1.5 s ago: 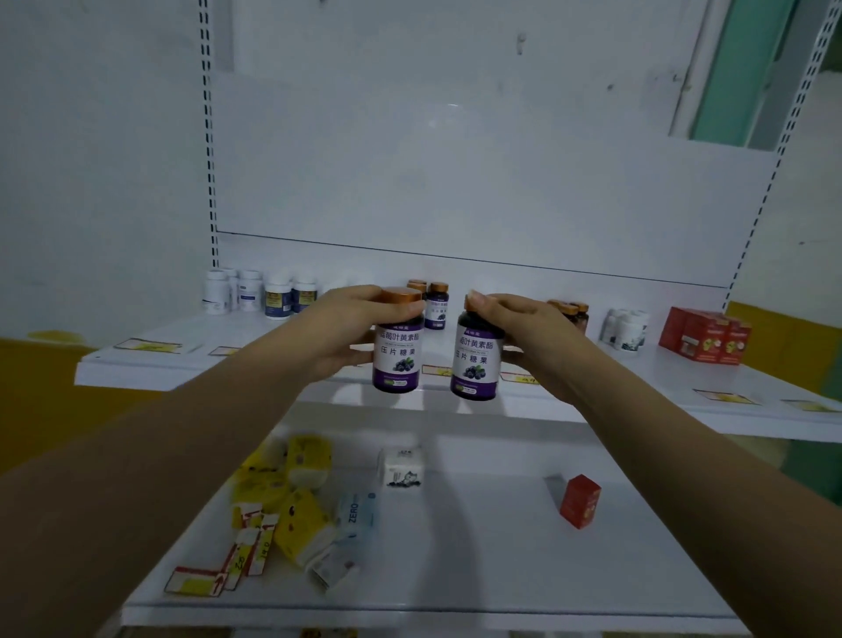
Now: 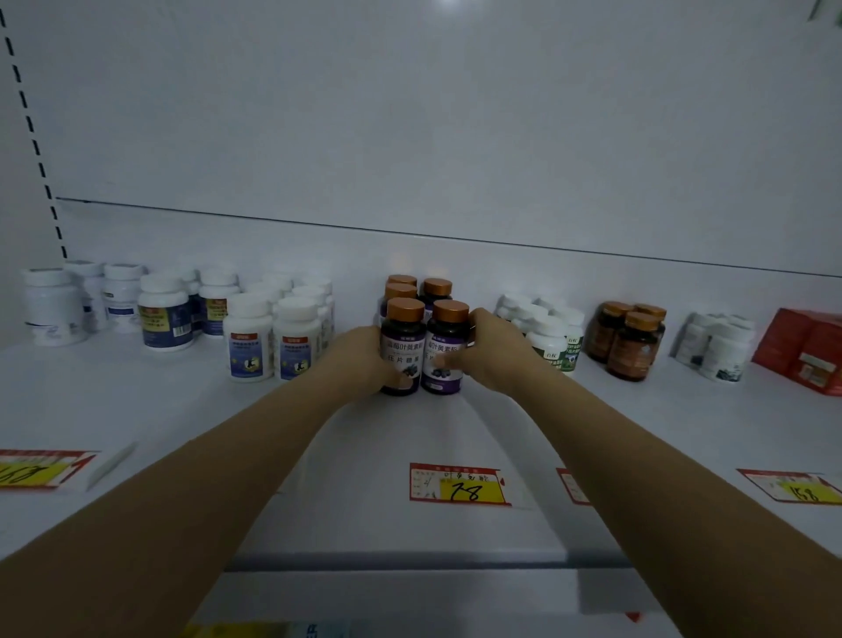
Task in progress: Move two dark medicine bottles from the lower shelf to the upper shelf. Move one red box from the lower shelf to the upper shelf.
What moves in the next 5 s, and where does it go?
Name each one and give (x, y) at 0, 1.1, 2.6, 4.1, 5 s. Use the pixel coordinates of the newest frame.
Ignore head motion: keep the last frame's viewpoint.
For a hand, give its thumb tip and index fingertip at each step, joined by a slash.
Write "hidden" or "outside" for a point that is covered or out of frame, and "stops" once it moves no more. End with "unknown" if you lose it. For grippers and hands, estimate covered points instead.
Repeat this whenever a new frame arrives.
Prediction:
dark bottle with purple label and orange cap: (446, 347) (442, 329) (442, 322) stops
red box with yellow cartoon figure: outside outside outside (636, 586) outside
left hand: (415, 380)/(398, 342) (412, 373)/(398, 339) outside outside outside
right hand: (433, 357)/(452, 327) (430, 340)/(453, 310) outside (660, 594)/(624, 548) outside

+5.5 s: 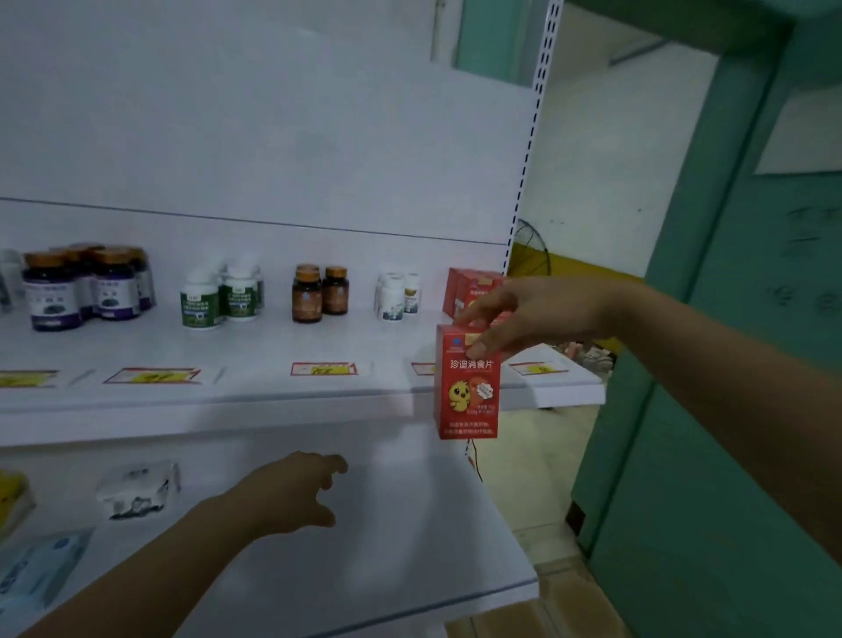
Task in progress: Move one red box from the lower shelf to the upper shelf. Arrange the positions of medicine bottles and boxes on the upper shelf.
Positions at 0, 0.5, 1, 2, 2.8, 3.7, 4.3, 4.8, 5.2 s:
red box with yellow cartoon figure: (468, 383) (524, 310) (519, 304) (495, 305) (494, 303) (503, 292) hidden hidden hidden
left hand: (340, 515)/(351, 460) (419, 494)/(427, 459) (476, 312)/(463, 294) (432, 329)/(420, 309) (417, 330)/(406, 310) (248, 367)/(227, 340) outside outside outside
right hand: (472, 349)/(457, 330) (523, 291)/(521, 268) (510, 293)/(503, 275) (492, 311)/(483, 279) (489, 312)/(481, 278) (385, 333)/(382, 304) outside outside outside

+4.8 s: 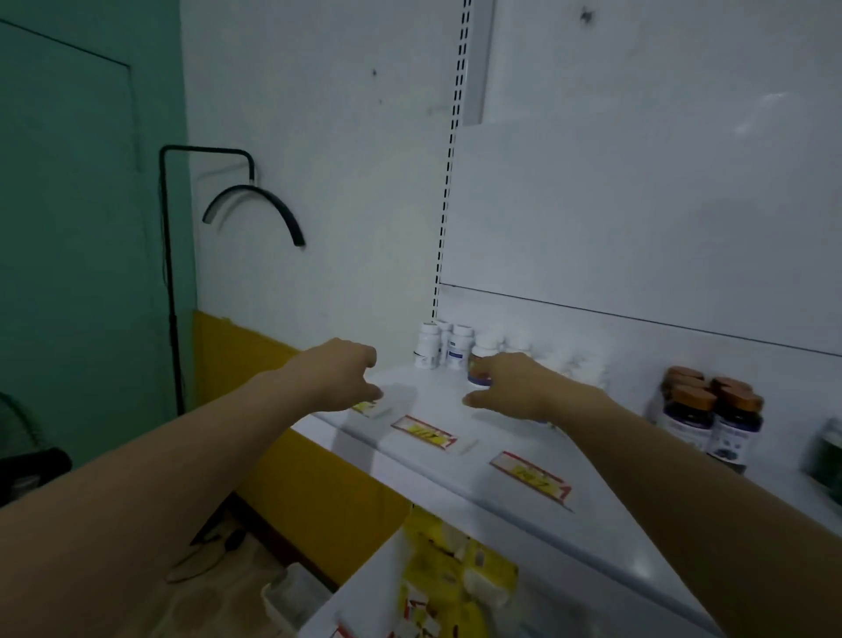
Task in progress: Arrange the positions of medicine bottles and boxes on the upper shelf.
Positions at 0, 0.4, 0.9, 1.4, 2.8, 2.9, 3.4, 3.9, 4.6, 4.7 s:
left hand: (384, 389)/(374, 360) (388, 368)/(383, 353) (421, 363)/(433, 345) (424, 366)/(429, 355) (469, 375)/(471, 379) (463, 378)/(464, 375) (540, 427)/(536, 388) (537, 425)/(544, 403) (541, 422)/(539, 409) (539, 425)/(537, 409)
right hand: (460, 396)/(471, 372) (420, 373)/(443, 371) (438, 361)/(449, 365) (435, 357)/(434, 364) (471, 384)/(487, 392) (463, 387)/(481, 387) (566, 431)/(588, 434) (568, 420)/(583, 429) (569, 425)/(591, 430) (572, 426)/(599, 425)

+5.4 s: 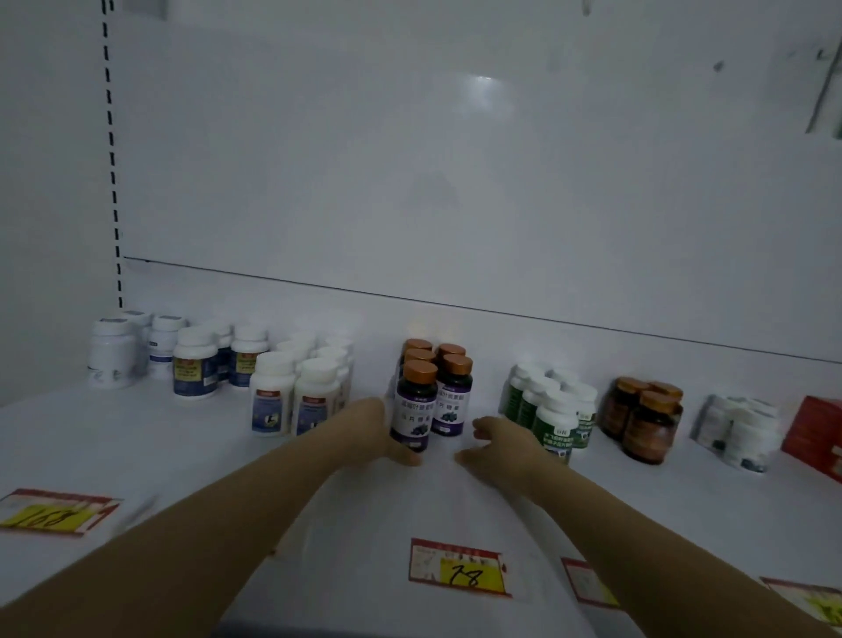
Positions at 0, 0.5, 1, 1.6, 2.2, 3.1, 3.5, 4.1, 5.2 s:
dark bottle with purple label and orange cap: (414, 405) (415, 406) (415, 405) (385, 398) stops
left hand: (425, 457)/(391, 416) (420, 451)/(412, 412) (421, 454)/(413, 417) (575, 478)/(514, 417) (572, 470)/(536, 424) (570, 475)/(510, 427) (717, 512)/(618, 464) (677, 459)/(630, 425) (749, 461)/(711, 414)
right hand: (454, 449)/(472, 417) (446, 442)/(458, 413) (449, 447)/(469, 417) (612, 482)/(606, 451) (589, 466)/(583, 429) (614, 483)/(600, 445) (743, 496)/(711, 465) (696, 460)/(682, 425) (829, 497)/(793, 469)

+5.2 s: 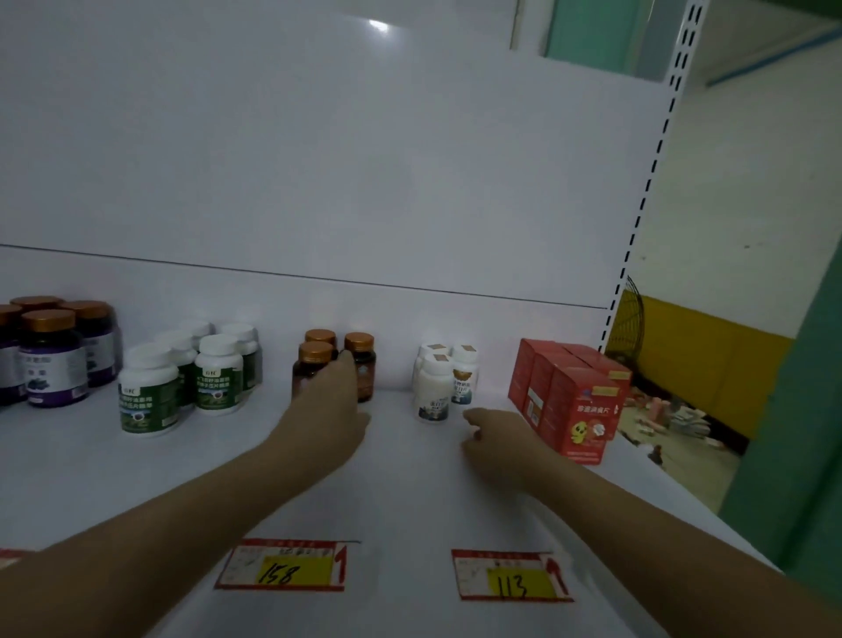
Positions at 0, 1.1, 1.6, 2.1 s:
left hand: (365, 408)/(348, 361) (424, 421)/(410, 394) (434, 428)/(411, 408) (601, 471)/(526, 407)
right hand: (465, 440)/(460, 414) (468, 440)/(450, 412) (480, 452)/(468, 416) (649, 460)/(653, 460)

